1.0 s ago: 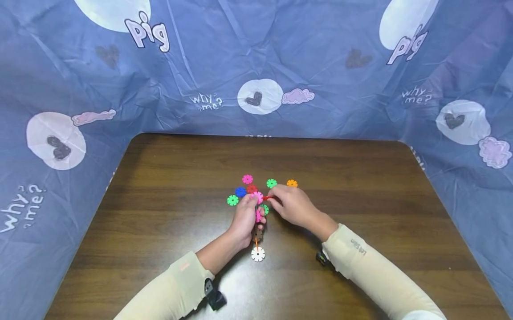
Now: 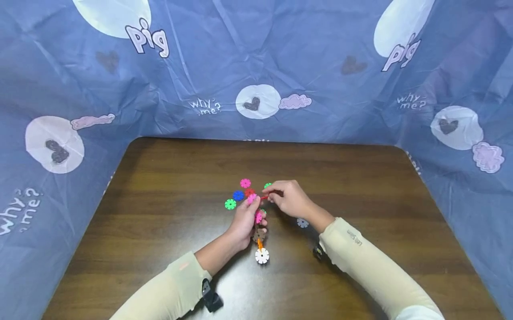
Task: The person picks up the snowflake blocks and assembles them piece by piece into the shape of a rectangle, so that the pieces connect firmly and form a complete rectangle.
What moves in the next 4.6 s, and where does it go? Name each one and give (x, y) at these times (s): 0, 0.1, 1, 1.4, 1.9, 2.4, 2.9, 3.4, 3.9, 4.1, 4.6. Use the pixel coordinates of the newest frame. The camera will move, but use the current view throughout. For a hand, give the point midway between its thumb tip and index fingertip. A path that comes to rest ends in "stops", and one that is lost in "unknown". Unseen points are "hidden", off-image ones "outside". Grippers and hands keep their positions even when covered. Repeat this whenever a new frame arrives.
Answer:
light green snowflake block: (268, 187) (268, 187) (267, 190) (266, 191) (267, 194) (266, 195) (266, 196) (266, 199) stops
left hand: (259, 198) (258, 198) (251, 191) (250, 191) (252, 192) (254, 193) (255, 193) (258, 196) stops
right hand: (262, 190) (263, 185) (265, 187) (264, 188) (265, 190) (264, 191) (263, 191) (264, 194) (281, 187) (282, 191) (278, 196)

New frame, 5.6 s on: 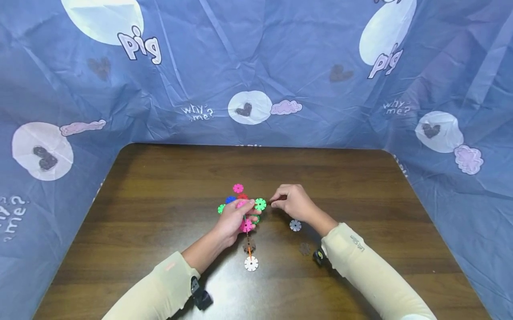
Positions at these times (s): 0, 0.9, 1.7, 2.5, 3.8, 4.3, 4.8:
snowflake block assembly: (248, 226) (248, 225) (255, 232) (255, 241) stops
light green snowflake block: (261, 204) (260, 203) (259, 205) (245, 218) (238, 218) (237, 220) (237, 222)
brown snowflake block: (269, 203) (269, 201) (265, 198) hidden (242, 209) hidden hidden
orange snowflake block: hidden hidden hidden (281, 193) (245, 200) (241, 202) (241, 204)
left hand: (252, 200) (253, 200) (256, 203) (249, 204) (247, 207) stops
right hand: (267, 201) (266, 199) (262, 195) (276, 187) (243, 195) stops

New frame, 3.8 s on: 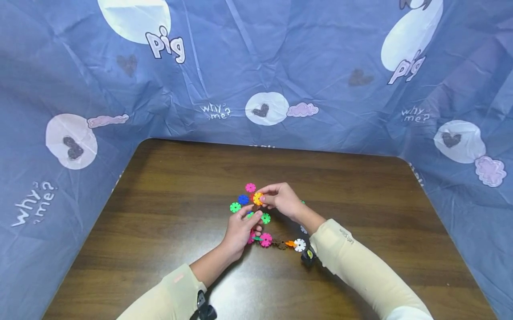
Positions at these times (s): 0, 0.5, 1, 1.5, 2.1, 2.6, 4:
light green snowflake block: (250, 217) (250, 219) (249, 221) (249, 223) (247, 228) stops
brown snowflake block: (255, 208) hidden hidden hidden hidden (250, 219) (249, 222)
orange snowflake block: (258, 199) (254, 202) (254, 204) (253, 205) (248, 211) stops
light green snowflake block: (266, 219) (266, 219) (266, 219) (265, 218) (262, 209) (259, 209) (256, 210)
left hand: (259, 207) (258, 208) (257, 209) (252, 207) (247, 209) stops
right hand: (256, 195) (252, 198) (253, 197) (263, 216) (259, 208) (258, 210) (288, 198)

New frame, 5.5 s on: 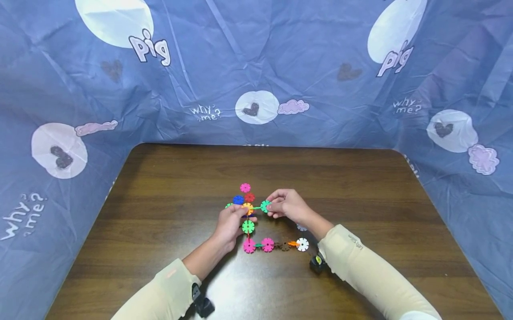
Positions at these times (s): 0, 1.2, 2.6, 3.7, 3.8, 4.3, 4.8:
white snowflake block: (302, 228) (302, 228) (279, 212) stops
gray snowflake block: (312, 249) (312, 249) hidden hidden hidden (317, 250) (320, 229)
left hand: (247, 206) (246, 209) (263, 209) stops
right hand: (263, 203) (272, 203) (277, 210) (274, 209) (280, 209) (309, 241) (313, 227)

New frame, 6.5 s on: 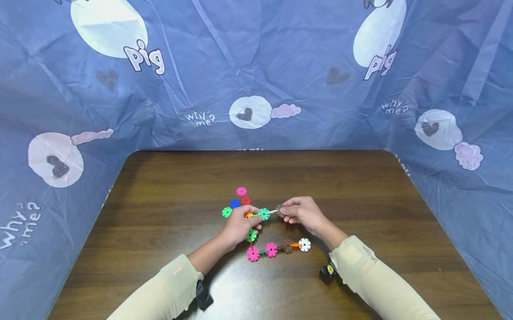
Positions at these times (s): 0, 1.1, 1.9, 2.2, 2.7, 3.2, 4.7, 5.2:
snowflake block assembly: (271, 250) (284, 265) (264, 266) (266, 262) stops
red snowflake block: (252, 244) (277, 259) (273, 266) (275, 261) stops
light green snowflake block: (252, 236) (270, 253) (264, 266) (266, 262) stops
brown snowflake block: hidden (262, 248) (255, 266) (257, 262) stops
orange snowflake block: (249, 216) (255, 243) (245, 267) (247, 263) (250, 258) stops
light green snowflake block: (256, 215) hidden (245, 257) (247, 254) stops
teal green snowflake block: (264, 214) (264, 225) (245, 246) (246, 243) (250, 238) (251, 238) (249, 238) (247, 239)
white snowflake block: (273, 212) (269, 217) (245, 235) (245, 232) (251, 228) (253, 227) (249, 228) (246, 228)
gray snowflake block: (281, 210) (274, 211) (245, 226) (245, 224) (251, 221) (254, 221) (251, 220) (248, 220)
blue snowflake block: hidden (243, 216) (242, 215) (247, 217) (254, 208) (252, 208) (249, 209) (245, 209)
left hand: (260, 213) (264, 221) (243, 229) (243, 226) (250, 220) (252, 217) (250, 213) (247, 211)
right hand: (277, 207) (267, 207) (240, 213) (247, 212) (250, 203) (248, 204) (244, 200) (245, 199)

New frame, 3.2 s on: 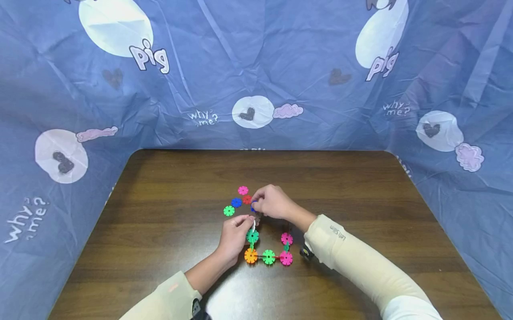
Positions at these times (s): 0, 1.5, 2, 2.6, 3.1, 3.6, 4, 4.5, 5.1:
red snowflake block: (247, 199) (247, 199) (245, 198) (254, 202) (255, 206) (255, 203) (253, 201) (251, 203) (250, 204)

